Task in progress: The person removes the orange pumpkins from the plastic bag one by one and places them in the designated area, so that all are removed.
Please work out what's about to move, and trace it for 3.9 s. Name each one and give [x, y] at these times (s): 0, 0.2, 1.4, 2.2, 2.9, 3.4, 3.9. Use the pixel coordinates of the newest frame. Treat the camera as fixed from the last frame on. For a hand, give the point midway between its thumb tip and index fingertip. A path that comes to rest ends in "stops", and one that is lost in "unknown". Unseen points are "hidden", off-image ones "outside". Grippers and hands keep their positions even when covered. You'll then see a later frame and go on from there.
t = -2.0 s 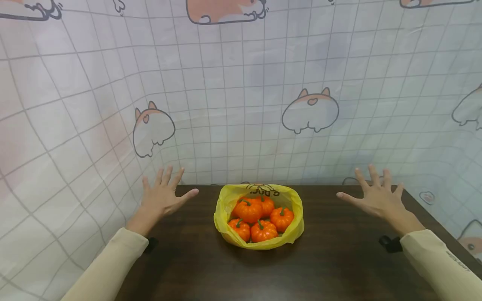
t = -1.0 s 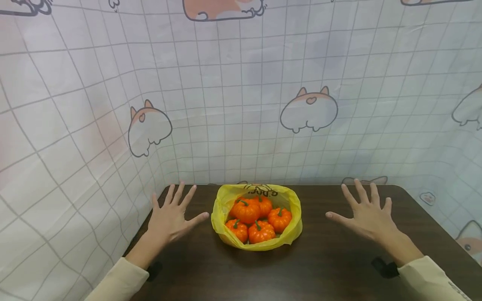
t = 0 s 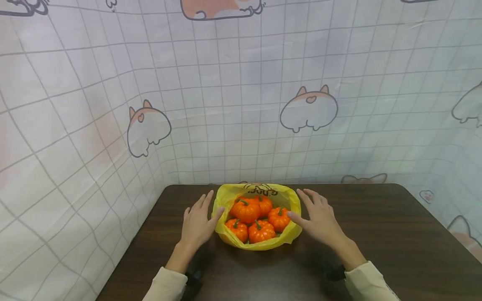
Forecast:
right hand: [290, 199] [284, 200] [256, 195] [248, 204] [247, 206] [248, 205] [252, 201]

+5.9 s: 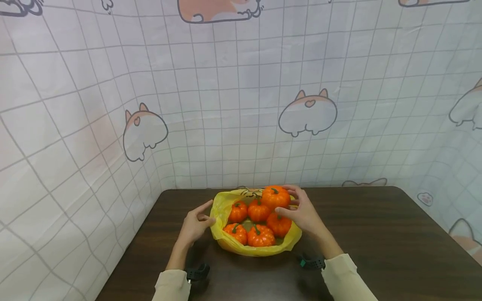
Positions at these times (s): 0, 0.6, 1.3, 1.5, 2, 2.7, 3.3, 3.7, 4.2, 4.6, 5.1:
small orange pumpkin: [276, 198] [297, 191] [312, 190] [314, 191] [319, 197] [321, 207] stops
right hand: [277, 195] [297, 189] [312, 188] [314, 189] [318, 194] [320, 203] stops

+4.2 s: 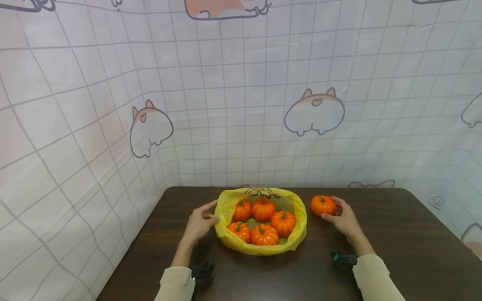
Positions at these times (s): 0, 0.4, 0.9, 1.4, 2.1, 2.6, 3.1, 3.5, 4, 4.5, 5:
right hand: [322, 203] [322, 202] [322, 202] [321, 203] [322, 187] [291, 192] [272, 211] [269, 220] [267, 225] stops

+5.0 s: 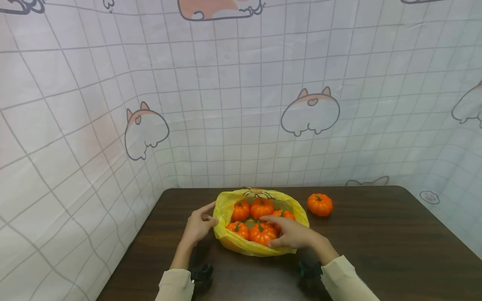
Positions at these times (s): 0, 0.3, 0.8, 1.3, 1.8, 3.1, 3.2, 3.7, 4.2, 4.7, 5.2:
small orange pumpkin: [264, 234] [264, 230] [268, 221] [272, 218] [279, 212] [298, 199] [300, 199] [309, 197] [318, 196] [331, 196] [346, 199]
right hand: [262, 228] [264, 222] [268, 214] [271, 211] [278, 206] [297, 195] [298, 195] [308, 194] [316, 192] [328, 192] [342, 194]

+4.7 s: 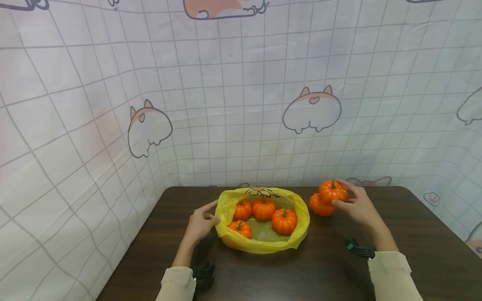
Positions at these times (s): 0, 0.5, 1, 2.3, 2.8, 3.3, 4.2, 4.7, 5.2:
small orange pumpkin: [333, 192] [348, 196] [351, 200] [348, 204] stops
right hand: [330, 188] [343, 191] [347, 195] [345, 198] [344, 199] [344, 199] [312, 184] [282, 199] [281, 206]

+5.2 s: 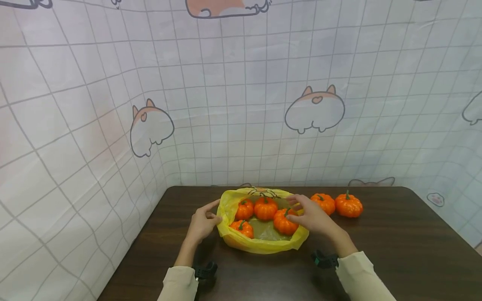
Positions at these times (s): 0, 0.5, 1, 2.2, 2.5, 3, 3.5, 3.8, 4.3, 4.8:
small orange pumpkin: [285, 222] [286, 222] [283, 226] [279, 226] [280, 223] [283, 216] [289, 208] [293, 204] [300, 200] [311, 198]
right hand: [283, 206] [284, 210] [282, 215] [277, 220] [277, 216] [282, 211] [287, 204] [291, 200] [298, 196] [308, 194]

